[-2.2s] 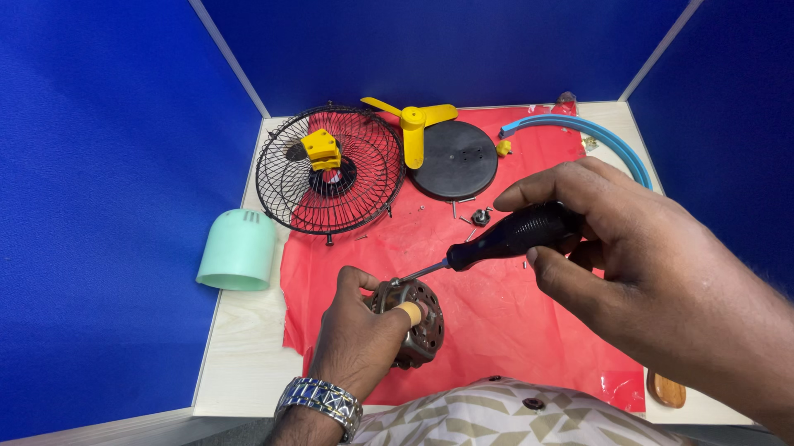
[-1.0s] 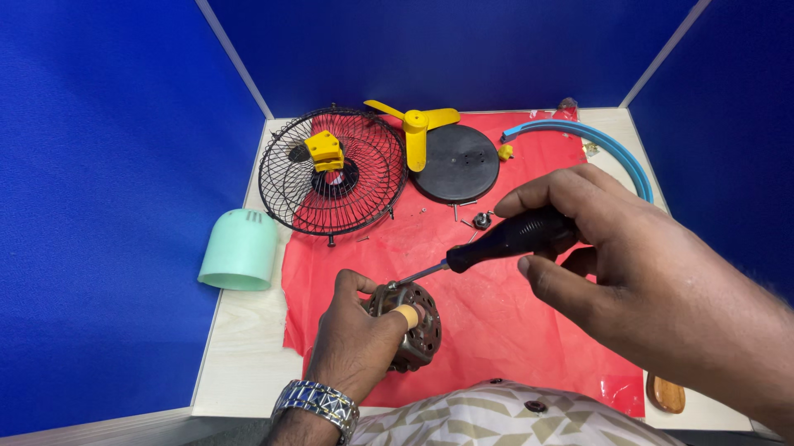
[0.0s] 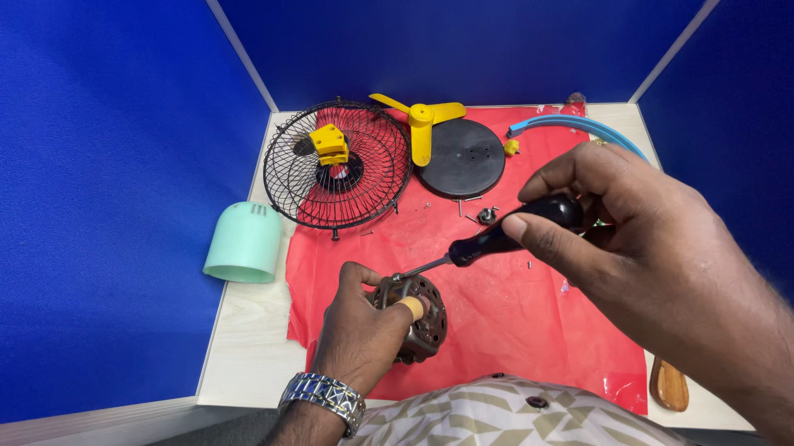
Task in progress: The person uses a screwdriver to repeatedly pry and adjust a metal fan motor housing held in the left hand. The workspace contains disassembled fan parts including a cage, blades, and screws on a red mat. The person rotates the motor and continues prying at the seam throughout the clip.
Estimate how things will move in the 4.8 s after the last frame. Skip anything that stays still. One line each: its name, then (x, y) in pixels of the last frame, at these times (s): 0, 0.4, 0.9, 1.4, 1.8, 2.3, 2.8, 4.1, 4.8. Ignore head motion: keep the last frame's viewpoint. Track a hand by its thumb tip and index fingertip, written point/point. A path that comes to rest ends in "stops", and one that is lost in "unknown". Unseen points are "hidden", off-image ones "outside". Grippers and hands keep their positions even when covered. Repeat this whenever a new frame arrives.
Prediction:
right hand: (530, 239)/(543, 217) (525, 246)/(509, 211) (537, 252)/(508, 214) (541, 254)/(511, 219) (528, 252)/(517, 213) (530, 256)/(508, 218) (521, 250)/(522, 216) (522, 229)/(529, 210) (515, 240)/(524, 223)

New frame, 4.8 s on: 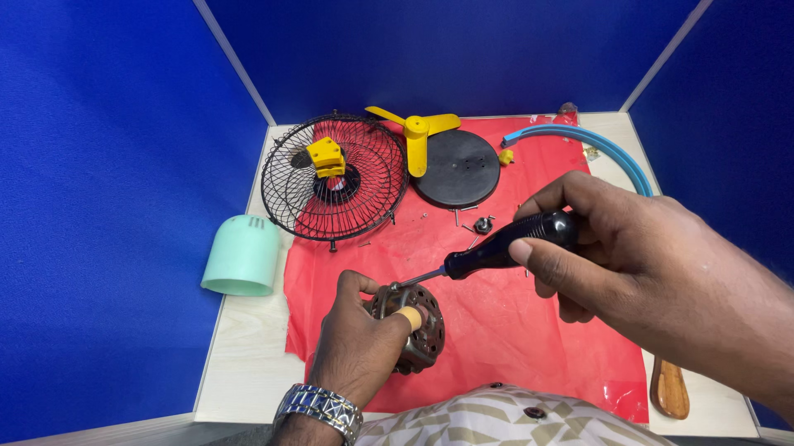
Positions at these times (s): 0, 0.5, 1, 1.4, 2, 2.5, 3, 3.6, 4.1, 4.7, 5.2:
black-handled screwdriver: (490, 253) (494, 261) (498, 275) (495, 247) (496, 249) (499, 265) (497, 258) (497, 258) (493, 249) (498, 261) (497, 262)
right hand: (512, 252)/(521, 235) (523, 248)/(539, 255) (526, 255)/(550, 267) (532, 251)/(523, 212) (529, 256)/(519, 215) (520, 262)/(519, 242) (519, 250)/(536, 242) (517, 255)/(527, 241) (525, 270)/(508, 233) (512, 264)/(521, 235) (518, 252)/(526, 246)

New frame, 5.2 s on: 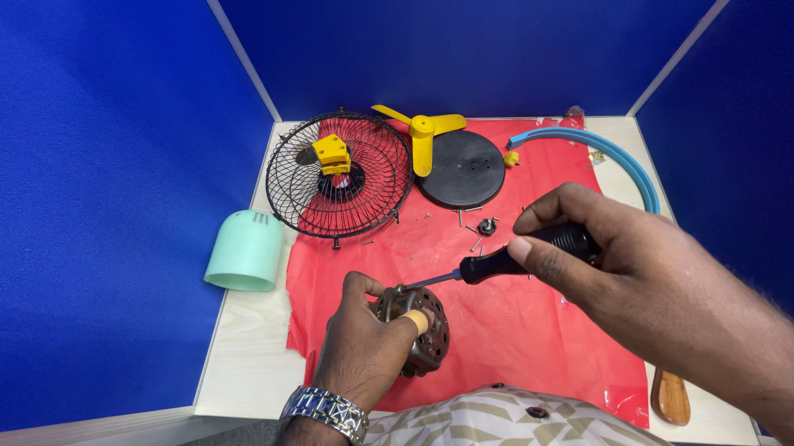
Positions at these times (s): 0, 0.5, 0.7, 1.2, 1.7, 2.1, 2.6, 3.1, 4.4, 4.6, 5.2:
metal fan motor: (413, 330) (411, 330) (412, 330) (413, 330) (413, 331) (411, 330) (411, 334) (412, 333) (397, 322) stops
right hand: (522, 252)/(529, 246) (538, 251)/(547, 238) (532, 269)/(529, 233) (532, 266)/(525, 223) (540, 258)/(553, 241) (539, 260)/(540, 235) (515, 269)/(512, 237) (532, 289)/(519, 225) (512, 297)/(521, 259) (533, 277)/(556, 284) (525, 276)/(533, 262)

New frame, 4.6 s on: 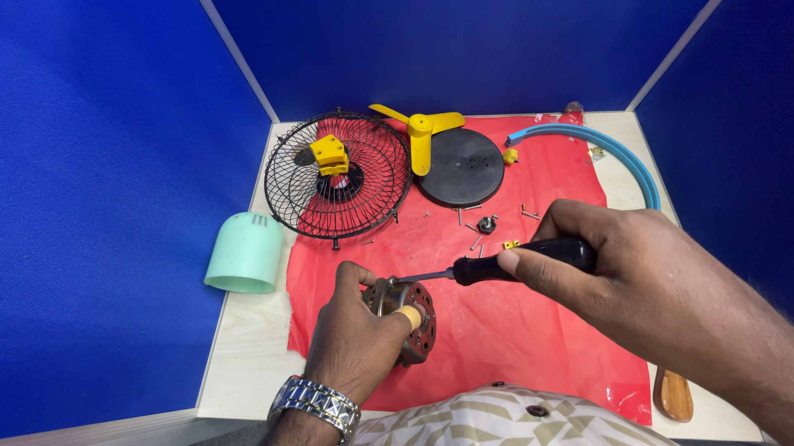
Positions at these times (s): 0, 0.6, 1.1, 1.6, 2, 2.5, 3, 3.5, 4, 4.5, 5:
black-handled screwdriver: (494, 269) (492, 265) (500, 262) (500, 267) (501, 275) (504, 273) (499, 277) (498, 276) (501, 278) (501, 286) (511, 293)
right hand: (534, 274)/(557, 281) (526, 273)/(534, 259) (524, 279)/(521, 243) (519, 285)/(523, 238) (519, 279)/(528, 258) (549, 276)/(556, 276) (541, 294)/(551, 271) (533, 296)/(545, 266) (519, 298)/(528, 262) (522, 317)/(528, 274) (531, 316)/(546, 287)

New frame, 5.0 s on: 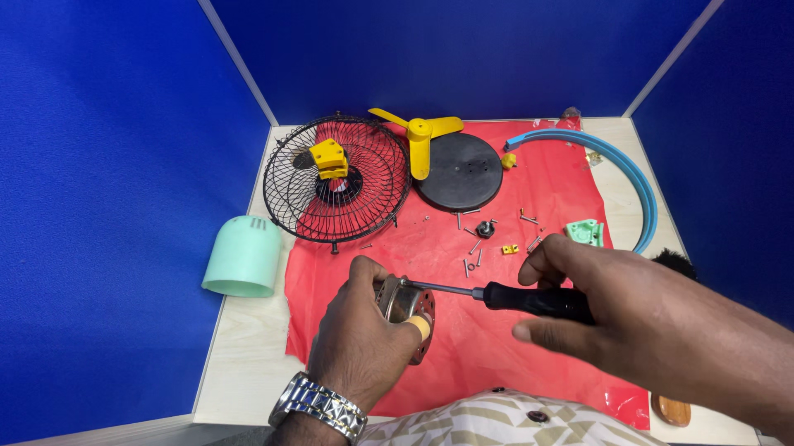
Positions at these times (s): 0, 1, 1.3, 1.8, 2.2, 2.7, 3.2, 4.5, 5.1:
black-handled screwdriver: (511, 299) (508, 293) (506, 295) (507, 298) (502, 310) (506, 293) (510, 296) (546, 274) (524, 278)
metal fan motor: (403, 318) (407, 314) (402, 309) (399, 305) (397, 300) (396, 290) (396, 278) (403, 263) (455, 254)
left hand: (428, 314)/(385, 293) (432, 309)/(391, 280) (427, 304)/(385, 276) (425, 313)/(385, 272) (423, 301)/(381, 266) (427, 295)/(378, 254) (414, 295)/(381, 237) (414, 287)/(382, 209) (479, 304)/(408, 173)
right hand: (532, 321)/(546, 292) (543, 304)/(554, 300) (524, 322)/(534, 296) (528, 328)/(543, 302) (512, 314)/(530, 322) (529, 327)/(533, 293) (545, 330)/(550, 302) (544, 293)/(531, 310) (520, 233)/(485, 252)

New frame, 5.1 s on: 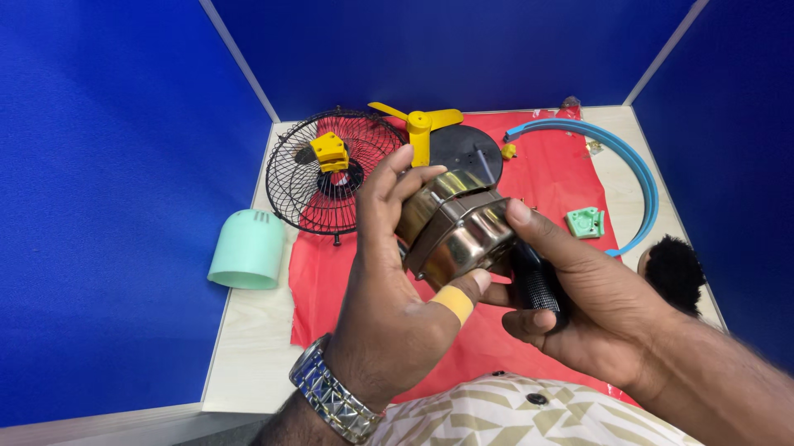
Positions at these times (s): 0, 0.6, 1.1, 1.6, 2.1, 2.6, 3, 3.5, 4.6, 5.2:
black-handled screwdriver: (524, 254) (567, 181) (515, 215) (581, 265) (577, 222) (544, 221) (565, 203) (549, 223) (478, 265) (479, 282)
metal fan motor: (455, 230) (493, 219) (452, 273) (429, 275) (415, 267) (414, 283) (415, 287) (411, 293) hidden (410, 286)
small metal screw: hidden hidden hidden hidden hidden hidden hidden hidden (452, 269) (449, 303)
left hand: (479, 276)/(408, 149) (488, 240)/(447, 181) (451, 249)/(448, 247) (448, 264)/(421, 258) (440, 283)/(397, 258) (441, 312)/(388, 278) (440, 323)/(388, 279) (421, 311)/(376, 290) (444, 276)/(446, 269) (435, 304)/(441, 307)
right hand: (519, 208)/(485, 230) (487, 276)/(536, 171) (499, 258)/(501, 233) (561, 281)/(561, 282) (563, 245)/(569, 235) (543, 236)/(548, 223) (554, 220)/(562, 220) (537, 236)/(559, 241) (461, 274)/(459, 285) (455, 298)/(461, 313)

